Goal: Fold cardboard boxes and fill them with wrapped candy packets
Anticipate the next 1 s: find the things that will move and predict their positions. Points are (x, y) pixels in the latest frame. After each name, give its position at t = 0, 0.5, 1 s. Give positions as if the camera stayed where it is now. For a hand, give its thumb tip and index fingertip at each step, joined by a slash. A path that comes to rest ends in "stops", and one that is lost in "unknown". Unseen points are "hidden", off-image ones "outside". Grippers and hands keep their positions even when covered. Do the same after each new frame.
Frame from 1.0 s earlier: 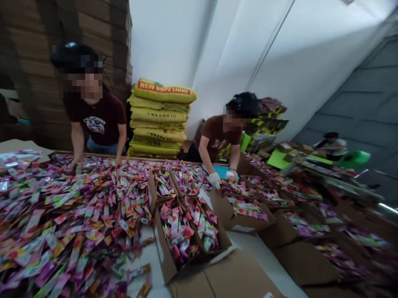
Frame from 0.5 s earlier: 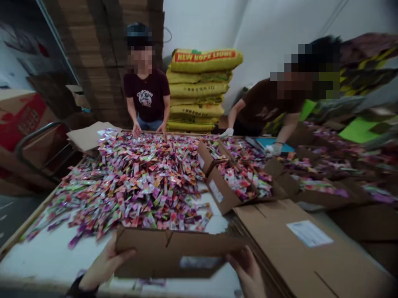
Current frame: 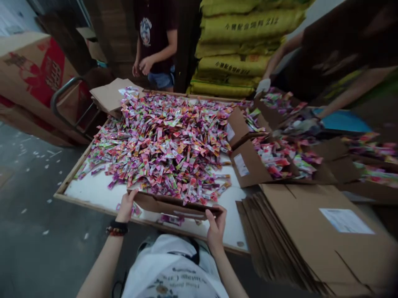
brown cardboard box with white label: (176, 208) (170, 228) (175, 223)
right hand: (210, 210)/(213, 208) (190, 259)/(184, 232) (189, 225)/(198, 207)

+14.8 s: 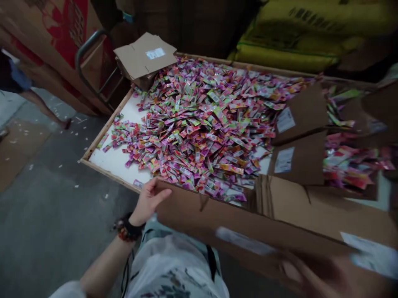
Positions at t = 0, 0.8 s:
brown cardboard box with white label: (243, 232) (161, 181)
left hand: (173, 192)/(172, 185) (132, 166)/(135, 153)

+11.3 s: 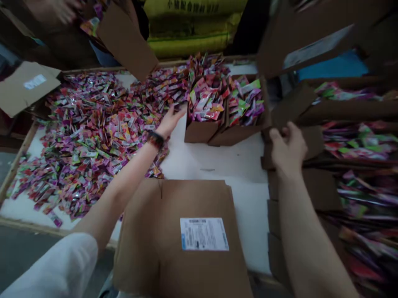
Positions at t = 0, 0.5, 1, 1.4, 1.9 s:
brown cardboard box with white label: (183, 236) (168, 215) outside (20, 227) (24, 223)
left hand: (182, 117)/(179, 110) (120, 224)/(125, 199) outside outside outside

